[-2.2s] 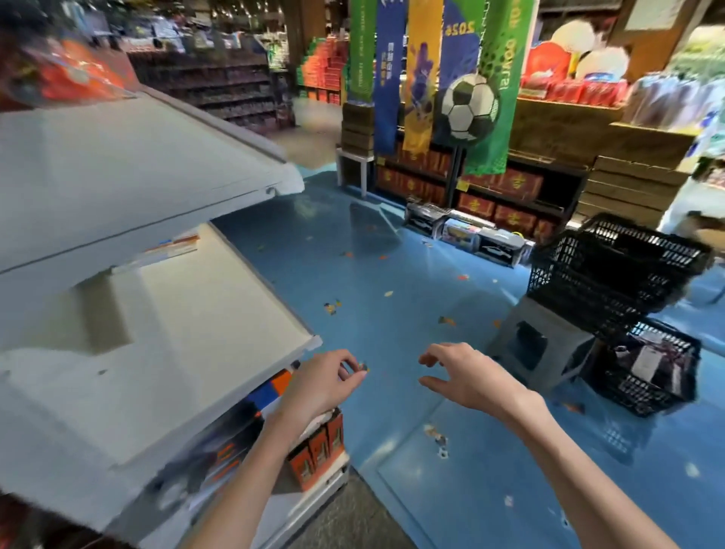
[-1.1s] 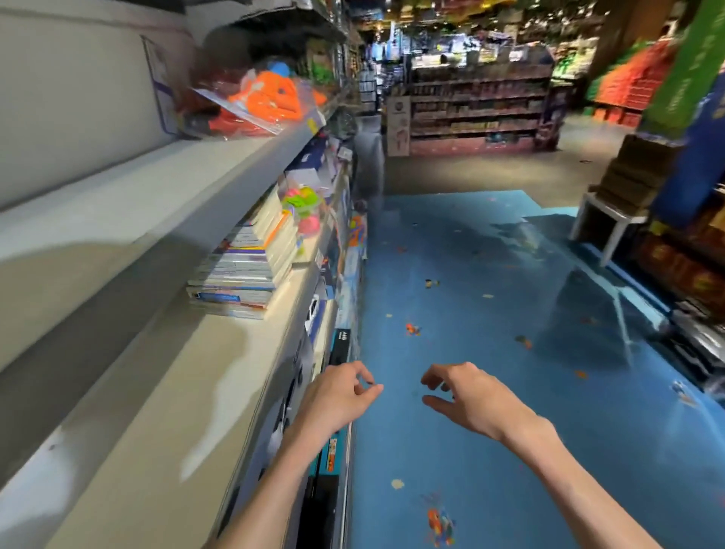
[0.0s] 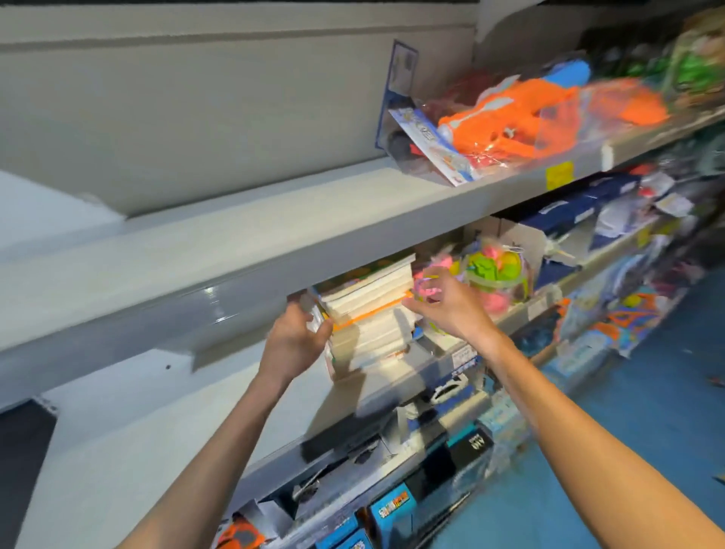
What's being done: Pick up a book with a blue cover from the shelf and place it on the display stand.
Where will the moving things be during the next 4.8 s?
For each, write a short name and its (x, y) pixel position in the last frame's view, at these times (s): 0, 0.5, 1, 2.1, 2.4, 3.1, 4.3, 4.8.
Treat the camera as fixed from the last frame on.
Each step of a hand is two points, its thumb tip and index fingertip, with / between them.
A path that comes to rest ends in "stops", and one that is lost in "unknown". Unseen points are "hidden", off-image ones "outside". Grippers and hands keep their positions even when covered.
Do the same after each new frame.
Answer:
teal chick-cover book bundle: (365, 281) (366, 281) (340, 307) outside outside outside outside outside
left hand: (332, 322)/(306, 305) (324, 295)/(323, 288) (295, 312)/(298, 321) outside outside outside outside outside
right hand: (401, 306)/(422, 277) (377, 288)/(409, 252) (373, 278)/(388, 291) outside/(199, 538) outside outside outside outside

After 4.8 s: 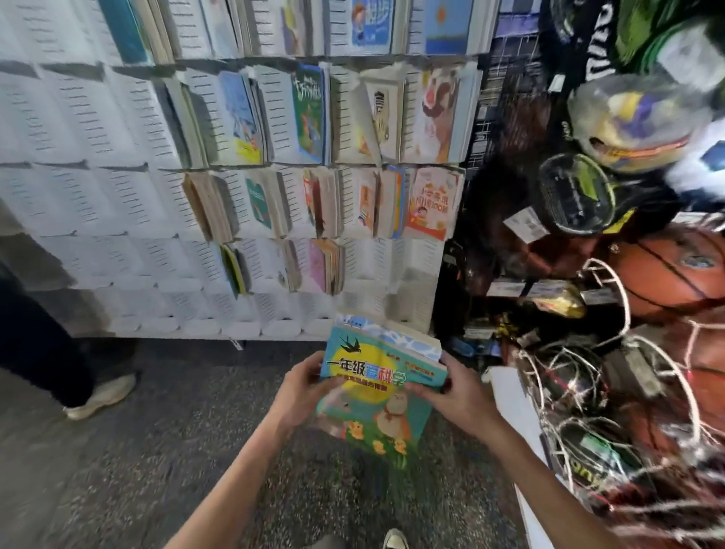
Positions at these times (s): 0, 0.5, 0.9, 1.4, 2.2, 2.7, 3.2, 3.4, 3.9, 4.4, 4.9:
teal chick-cover book bundle: (378, 387) (366, 304) (373, 297) (375, 279) (382, 273) (377, 268) (377, 268) (377, 268) hidden hidden hidden
left hand: (343, 383)/(343, 362) (342, 284)/(339, 285) (348, 268)/(348, 274) (370, 263)/(370, 257) (376, 262)/(379, 257) (396, 244)/(393, 246) (471, 277)/(472, 275) (515, 354)/(519, 348) outside unknown
right hand: (408, 388)/(417, 353) (367, 268)/(377, 262) (374, 265)/(384, 266) (376, 255)/(385, 254) (395, 265)/(403, 261) (427, 246)/(432, 242) (490, 294)/(514, 292) (539, 407)/(571, 404) unknown

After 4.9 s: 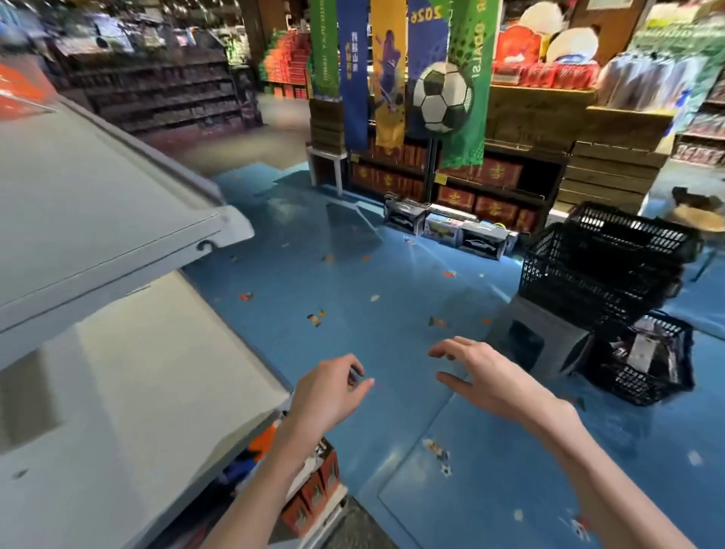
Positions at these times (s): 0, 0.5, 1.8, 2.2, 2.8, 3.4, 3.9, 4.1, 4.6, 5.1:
blue child-cover book bundle: hidden (107, 195) (107, 195) (103, 192) (126, 191) (184, 224) (291, 282) (350, 318) (438, 453) outside
left hand: (373, 378)/(362, 375) (342, 252)/(333, 256) (141, 204)/(138, 212) (114, 185)/(102, 198) (131, 193)/(143, 204) (202, 218)/(187, 230) (316, 273)/(304, 287) (391, 306)/(372, 322) (505, 450)/(480, 460) outside
right hand: (438, 376)/(433, 357) (381, 245)/(375, 239) (137, 181)/(118, 174) (127, 182)/(92, 171) (148, 161)/(143, 177) (195, 201)/(185, 210) (285, 255)/(276, 272) (339, 292)/(337, 308) (419, 412)/(420, 434) outside

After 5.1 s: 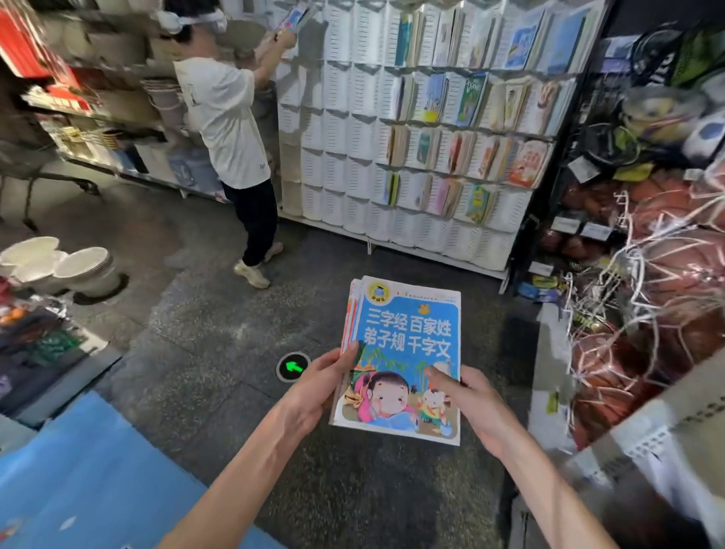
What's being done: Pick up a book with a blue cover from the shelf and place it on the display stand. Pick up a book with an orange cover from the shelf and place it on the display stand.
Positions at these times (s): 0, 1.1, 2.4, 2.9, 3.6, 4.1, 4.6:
blue child-cover book bundle: (400, 360) (463, 196) (507, 187) (515, 202) (517, 207) (513, 193) (513, 193)
left hand: (359, 348)/(371, 357) (453, 194)/(451, 198) (499, 185)/(498, 187) (511, 204)/(514, 203) (513, 204)/(517, 203) (513, 188)/(512, 192) (545, 178)/(539, 180)
right hand: (426, 369)/(421, 365) (473, 198)/(471, 202) (513, 188)/(518, 185) (515, 205)/(519, 209) (517, 214)/(525, 221) (533, 189)/(539, 189) (545, 182)/(555, 180)

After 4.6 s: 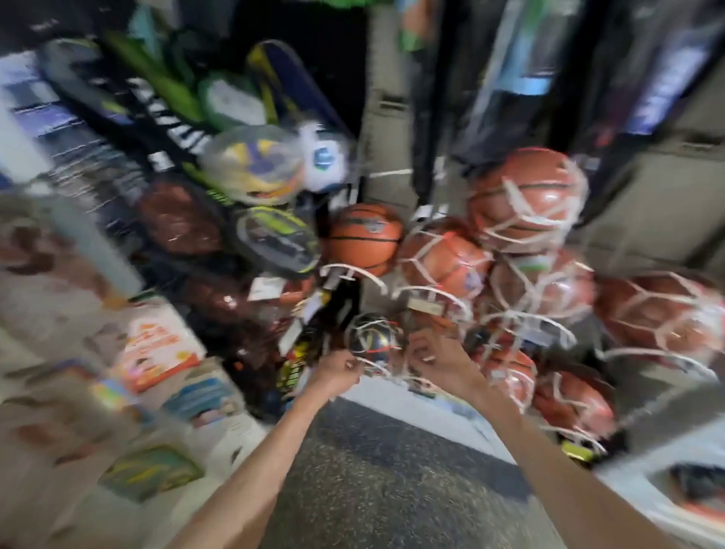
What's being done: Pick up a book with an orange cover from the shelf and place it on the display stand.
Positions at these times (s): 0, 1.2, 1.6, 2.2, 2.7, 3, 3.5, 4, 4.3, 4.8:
left hand: (361, 365)/(358, 376) outside outside outside outside outside outside outside outside outside
right hand: (416, 379)/(417, 360) outside outside outside outside outside outside outside outside outside

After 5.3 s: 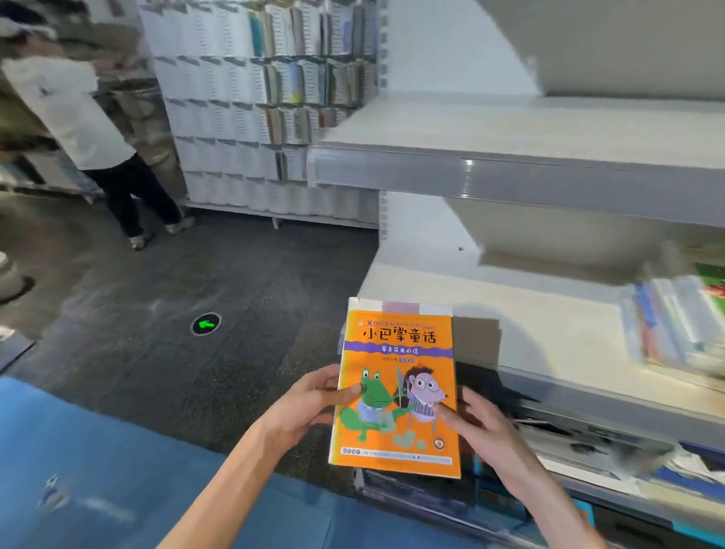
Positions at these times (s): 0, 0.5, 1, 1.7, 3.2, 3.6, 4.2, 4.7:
orange frog-cover book bundle: (398, 388) (210, 336) (169, 249) (189, 181) (242, 134) (254, 145) (272, 186) (276, 189)
left hand: (358, 390)/(365, 377) (171, 343)/(183, 338) (141, 250)/(149, 253) (169, 177)/(176, 180) (237, 133)/(237, 135) (250, 146)/(252, 146) (268, 188)/(271, 190) (275, 188)/(279, 186)
right hand: (434, 403)/(439, 382) (221, 338)/(257, 328) (175, 241)/(192, 250) (194, 180)/(198, 183) (246, 127)/(251, 126) (256, 137)/(261, 137) (271, 179)/(276, 181) (278, 184)/(281, 186)

